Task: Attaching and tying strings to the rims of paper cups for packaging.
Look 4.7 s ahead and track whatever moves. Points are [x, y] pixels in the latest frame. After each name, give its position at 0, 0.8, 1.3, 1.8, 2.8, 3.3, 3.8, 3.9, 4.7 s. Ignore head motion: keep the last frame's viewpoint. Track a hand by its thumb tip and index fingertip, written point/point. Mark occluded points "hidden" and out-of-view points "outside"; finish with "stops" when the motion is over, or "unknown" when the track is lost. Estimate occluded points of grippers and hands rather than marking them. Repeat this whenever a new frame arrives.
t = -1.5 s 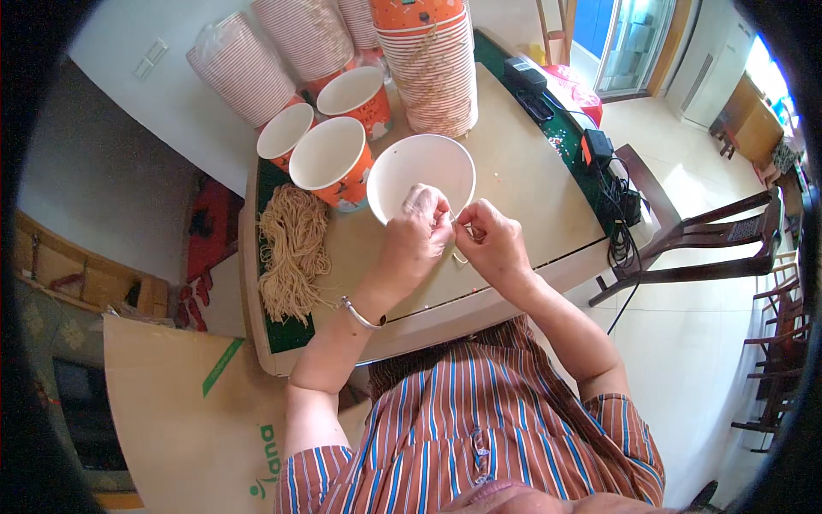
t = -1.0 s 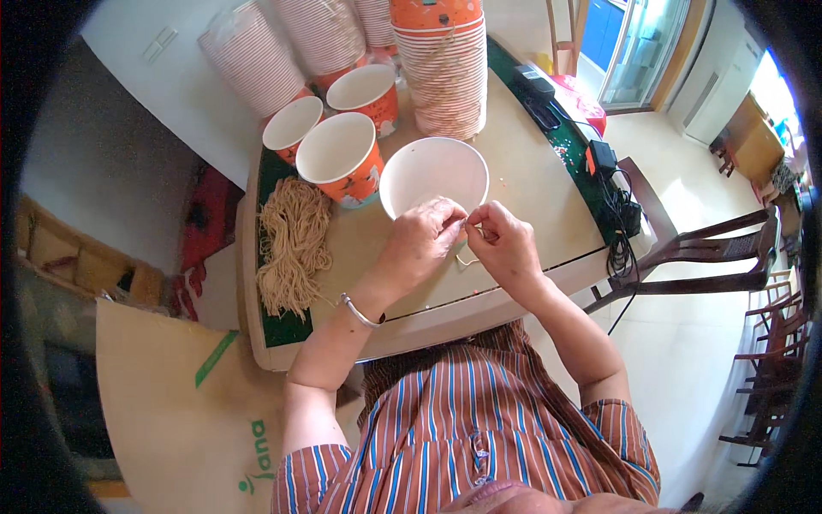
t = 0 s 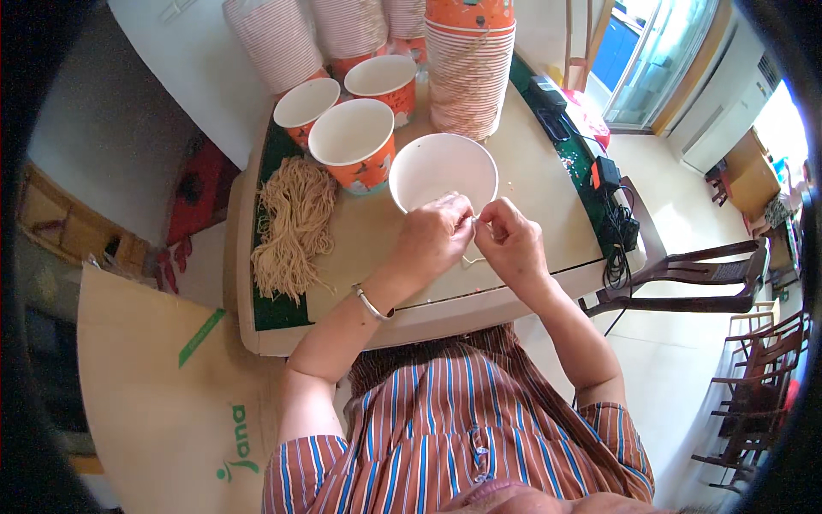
beige piece of string: [473, 261] [472, 260] [476, 259] [482, 256] [492, 251] [496, 245] [499, 244] [499, 244] [494, 224]
left hand: [467, 222]/[463, 218] [464, 220]/[462, 216] [465, 219]/[461, 214] [476, 225]/[484, 213] [481, 229]/[482, 223] [483, 232]/[481, 226] [483, 234]/[482, 225] [482, 235]/[482, 225] [476, 238]/[477, 227]
right hand: [478, 224]/[485, 218] [475, 224]/[481, 219] [481, 226]/[489, 221] [495, 221]/[494, 208] [498, 209]/[488, 193] [497, 208]/[488, 193] [501, 209]/[491, 193] stops

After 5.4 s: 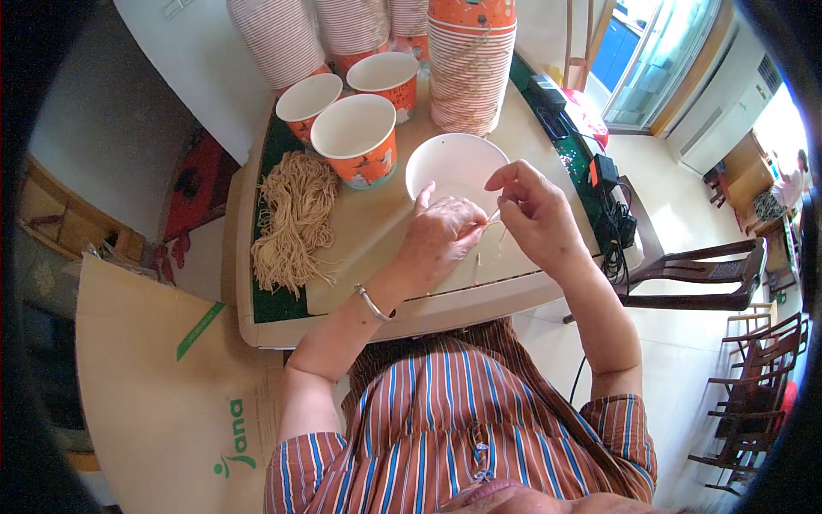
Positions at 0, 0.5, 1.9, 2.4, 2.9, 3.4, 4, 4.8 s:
orange paper cup with white inside: [457, 180] [457, 178] [445, 178] [436, 192] [449, 209] [455, 230] [442, 220] [448, 208]
beige piece of string: [496, 218] [497, 223] [525, 188] [530, 167] [493, 164] [498, 216] [405, 187] [430, 238]
left hand: [478, 232]/[479, 225] [480, 232]/[478, 227] [479, 221]/[475, 217] [493, 221]/[487, 217] [513, 231]/[503, 219] [409, 167]/[437, 178] [344, 157]/[365, 155] [378, 212]/[398, 214]
right hand: [507, 204]/[494, 188] [506, 208]/[495, 192] [552, 172]/[539, 157] [567, 146]/[566, 144] [479, 113]/[461, 109] [432, 160]/[420, 171] [424, 232]/[429, 225] [492, 252]/[487, 232]

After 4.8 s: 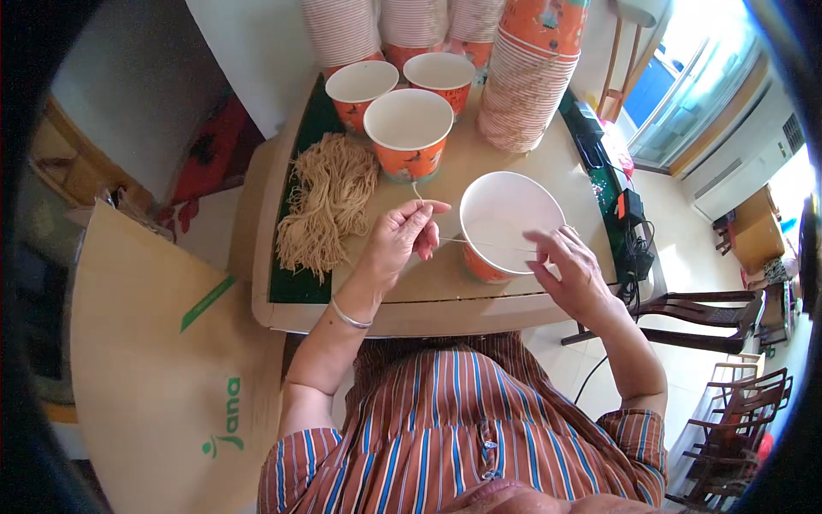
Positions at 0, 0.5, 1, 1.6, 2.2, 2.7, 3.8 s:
orange paper cup with white inside: [510, 227] [510, 227] [510, 227] [510, 227] [511, 210] [517, 212] [523, 216]
beige piece of string: [475, 243] [496, 261] [467, 269] [466, 279] [454, 252] [479, 217] [485, 223]
left hand: [429, 209]/[447, 214] [442, 244]/[455, 246] [437, 232]/[455, 236] [450, 257]/[457, 240] [445, 227]/[445, 229] [470, 216]/[467, 214] [478, 228]/[476, 221]
right hand: [533, 266]/[533, 246] [523, 284]/[522, 273] [469, 249]/[468, 240] [466, 252]/[465, 246] [471, 239]/[476, 223] [519, 235]/[514, 221] [513, 256]/[509, 240]

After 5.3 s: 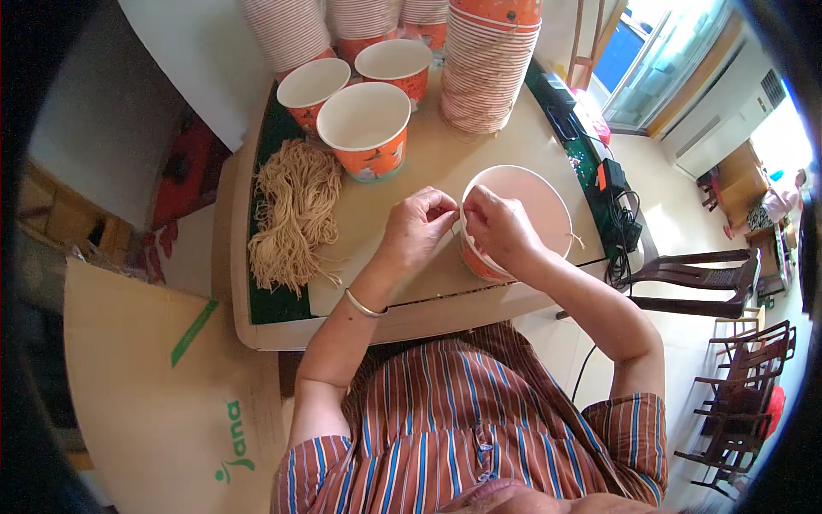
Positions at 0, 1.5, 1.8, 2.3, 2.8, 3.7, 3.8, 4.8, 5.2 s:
beige piece of string: [461, 218] [454, 222] [454, 228] [455, 244] [449, 212] [471, 208] [471, 209] [470, 252] [470, 251]
right hand: [468, 212]/[469, 210] [458, 219]/[457, 209] [460, 221]/[462, 212] [466, 216]/[470, 214] [462, 235]/[474, 225] [501, 251]/[498, 237] stops

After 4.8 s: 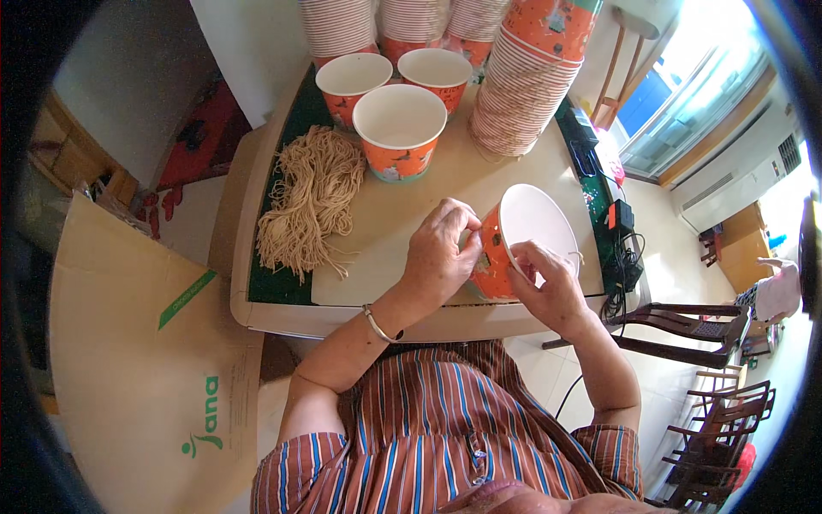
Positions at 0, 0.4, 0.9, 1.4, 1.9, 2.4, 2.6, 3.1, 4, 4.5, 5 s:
beige piece of string: [483, 266] [483, 265] [489, 245] [488, 236] [474, 239] [476, 231] [479, 230] [484, 225] [482, 245] [474, 238] [480, 273]
left hand: [472, 235]/[471, 226] [474, 237]/[474, 229] [475, 238]/[475, 230] [469, 240]/[471, 235] [470, 237]/[466, 238] [474, 231]/[466, 236] [477, 229]/[469, 235] [471, 242]/[471, 228] [475, 248]/[477, 244] [462, 246]/[465, 246] [463, 241]/[466, 237]
right hand: [511, 269]/[513, 262] [510, 270]/[512, 260] [500, 276]/[501, 261] [482, 279]/[485, 266] [475, 276]/[482, 263] [483, 236]/[485, 230] [487, 235]/[488, 229] [501, 221]/[503, 218] [489, 222]/[484, 221] stops

